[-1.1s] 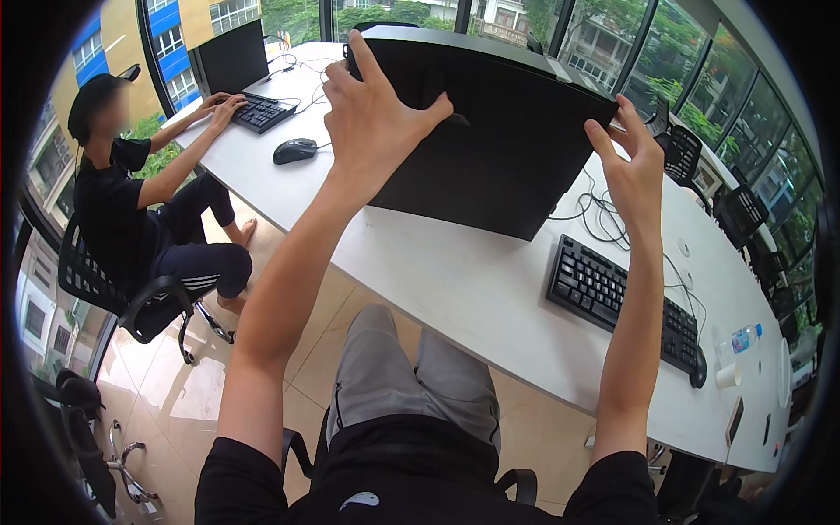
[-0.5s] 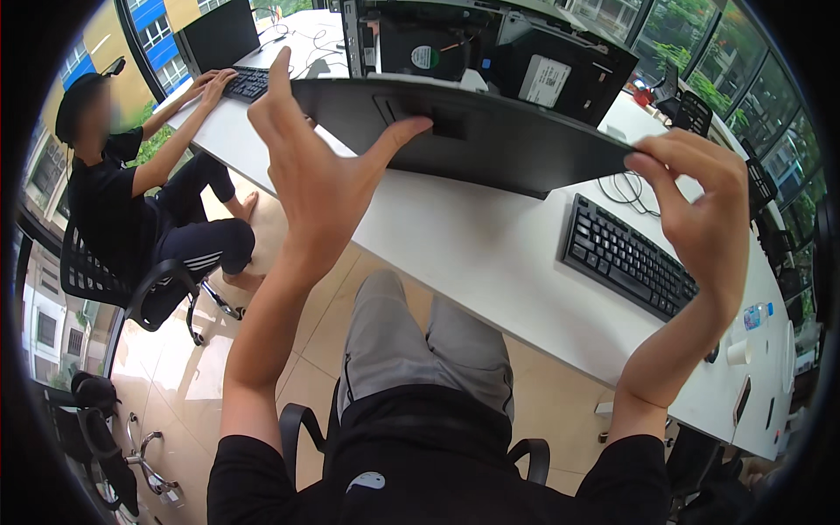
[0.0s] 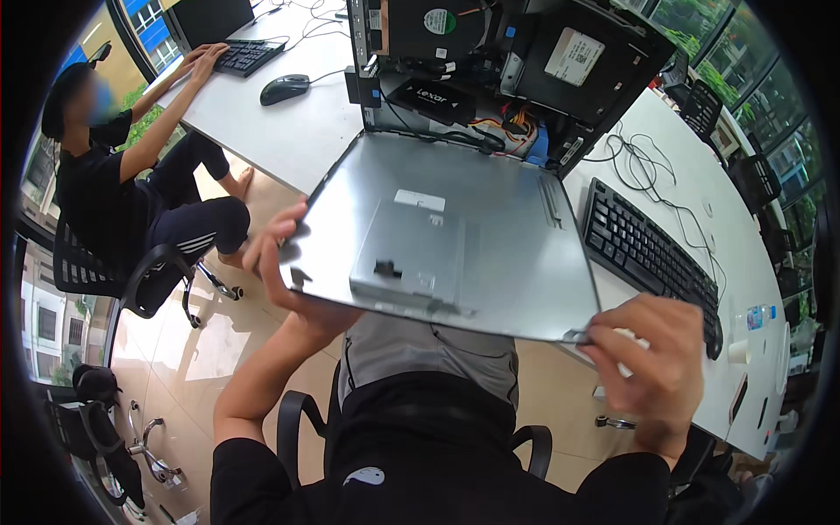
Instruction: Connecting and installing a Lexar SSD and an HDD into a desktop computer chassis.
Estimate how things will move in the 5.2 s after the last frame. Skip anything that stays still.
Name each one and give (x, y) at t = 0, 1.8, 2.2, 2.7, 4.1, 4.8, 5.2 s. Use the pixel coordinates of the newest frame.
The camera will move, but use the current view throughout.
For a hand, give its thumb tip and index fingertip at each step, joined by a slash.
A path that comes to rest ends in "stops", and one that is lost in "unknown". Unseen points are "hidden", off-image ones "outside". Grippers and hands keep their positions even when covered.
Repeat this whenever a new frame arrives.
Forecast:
black Lexar SSD: (432, 100) (446, 158) (448, 174) (393, 192) (396, 198) stops
black SATA data cable: (440, 135) (399, 106) (407, 120) (489, 154) stops
multicolored SATA power cable: (488, 127) (513, 122) (514, 129) (487, 150) (496, 147) stops
left hand: (383, 260)/(270, 226) (431, 184)/(455, 166) (408, 186)/(449, 168) (368, 203)/(395, 187) (378, 238)/(408, 195) (548, 59)/(504, 9) (547, 50)/(508, 10)
right hand: (591, 350)/(602, 337) (494, 175)/(493, 156) (498, 178)/(491, 165) (503, 189)/(483, 171) (532, 159)/(534, 143) (628, 92)/(635, 83) (622, 89)/(634, 86)

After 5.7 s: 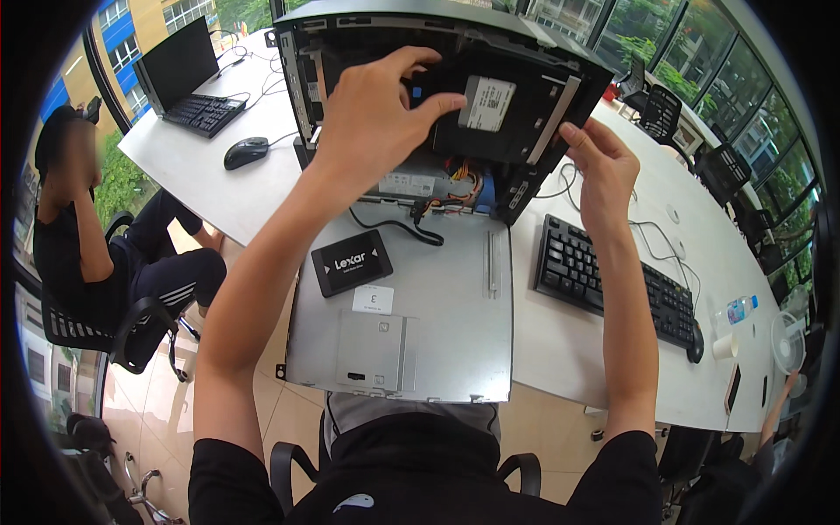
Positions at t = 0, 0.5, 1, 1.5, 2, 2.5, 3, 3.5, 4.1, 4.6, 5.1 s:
black Lexar SSD: (352, 262) (352, 262) (352, 262) (352, 262) (352, 262) (351, 259) (335, 256) (324, 255) (336, 249) (343, 256) (342, 257)
slim black drive with white label: (499, 108) (461, 166) (455, 273) (460, 277) (448, 266) (443, 268) stops
black SATA data cable: (407, 228) (407, 228) (404, 196) (403, 179) (403, 194) (388, 212) (388, 212) (391, 211) (389, 219) (394, 232) (398, 234)
left hand: (460, 105)/(426, 67) (403, 141)/(378, 106) (401, 229)/(400, 221) (388, 209)/(386, 196) (391, 206)/(386, 190) (357, 274)/(356, 231) (335, 281)/(342, 230) (320, 287)/(320, 208) (323, 283)/(329, 198) (336, 292)/(340, 204) (340, 291)/(342, 205)
right hand: (561, 125)/(566, 116) (620, 139)/(634, 79) (495, 335)/(482, 223) (492, 331)/(478, 242) (471, 323)/(466, 233) (472, 296)/(478, 240) (469, 251)/(466, 234) (419, 224)/(419, 194) (412, 224)/(407, 203) (402, 252)/(393, 228) (406, 253)/(395, 231)

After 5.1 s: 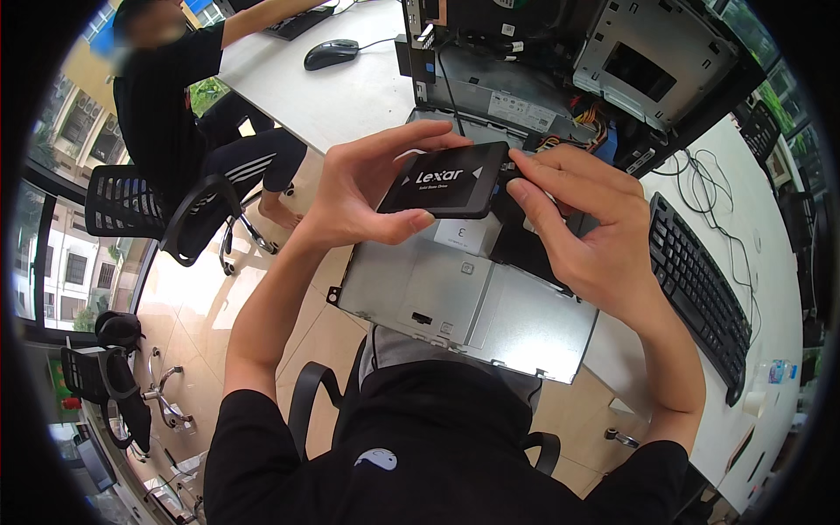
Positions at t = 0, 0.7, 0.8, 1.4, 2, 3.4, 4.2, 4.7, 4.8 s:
black Lexar SSD: (444, 180) (447, 197) (412, 167) (419, 144) (460, 143) (487, 156) (486, 157) (504, 90) (497, 79)
black SATA data cable: (508, 168) (482, 143) (503, 143) (515, 131) (546, 135) hidden hidden (498, 122) (498, 122)
multicolored SATA power cable: (564, 138) (564, 138) (564, 138) (559, 155) (585, 162) (564, 166) (564, 162) (572, 118) (570, 106)
left hand: (426, 220)/(445, 119) (438, 244)/(450, 143) (410, 218)/(407, 116) (425, 184)/(415, 92) (465, 181)/(465, 98) (488, 195)/(508, 121) (486, 199)/(511, 135) (474, 112)/(506, 96) (466, 101)/(497, 86)
right hand: (518, 192)/(512, 164) (529, 175)/(521, 153) (575, 139)/(571, 109) (572, 175)/(569, 155) (592, 176)/(591, 153) (564, 183)/(557, 154) (560, 180)/(560, 161) (577, 132)/(579, 117) (583, 127)/(588, 111)

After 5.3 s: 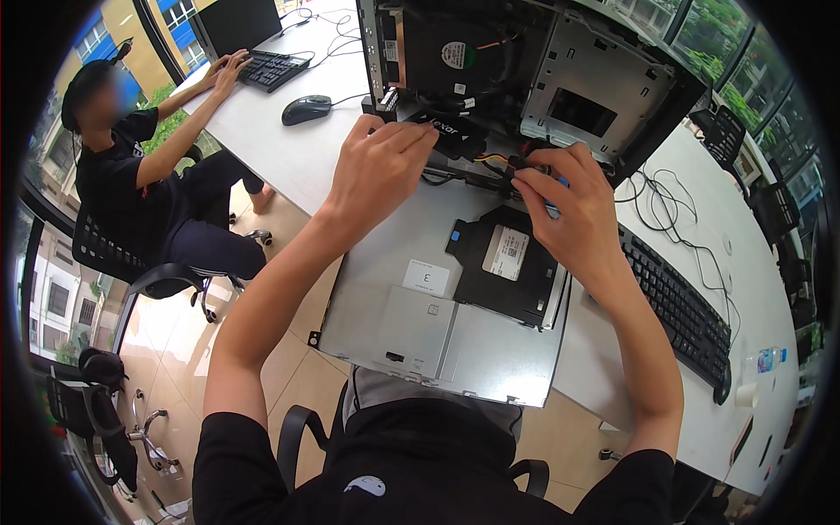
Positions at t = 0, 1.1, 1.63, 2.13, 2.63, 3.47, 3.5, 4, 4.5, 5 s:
slim black drive with white label: (505, 260) (505, 261) (538, 261) (617, 124) (583, 97) (589, 96) (589, 97) (594, 100) stops
left hand: (421, 149)/(433, 136) (451, 170)/(455, 151) (467, 128)/(477, 93) (554, 43)/outside (511, 111)/outside (521, 107)/outside (525, 101)/(581, 1) (531, 100)/outside (471, 144)/(504, 84) (418, 200)/(429, 178)
right hand: (524, 185)/(525, 176) (522, 332)/(548, 222) (554, 328)/(574, 221) (621, 203)/(651, 105) (596, 170)/(609, 83) (598, 166)/(636, 93) (602, 163)/(650, 96) (635, 152)/(658, 114) (692, 159)/(700, 129) (567, 216)/(566, 199)

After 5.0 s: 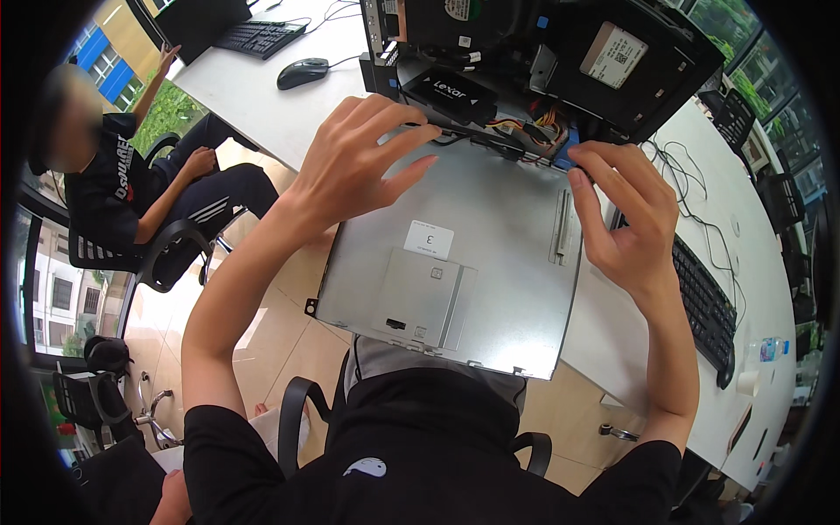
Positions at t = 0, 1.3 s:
left hand: (421, 158)/(432, 134) (441, 130)/(462, 118)
right hand: (581, 176)/(580, 157) (549, 196)/(551, 185)

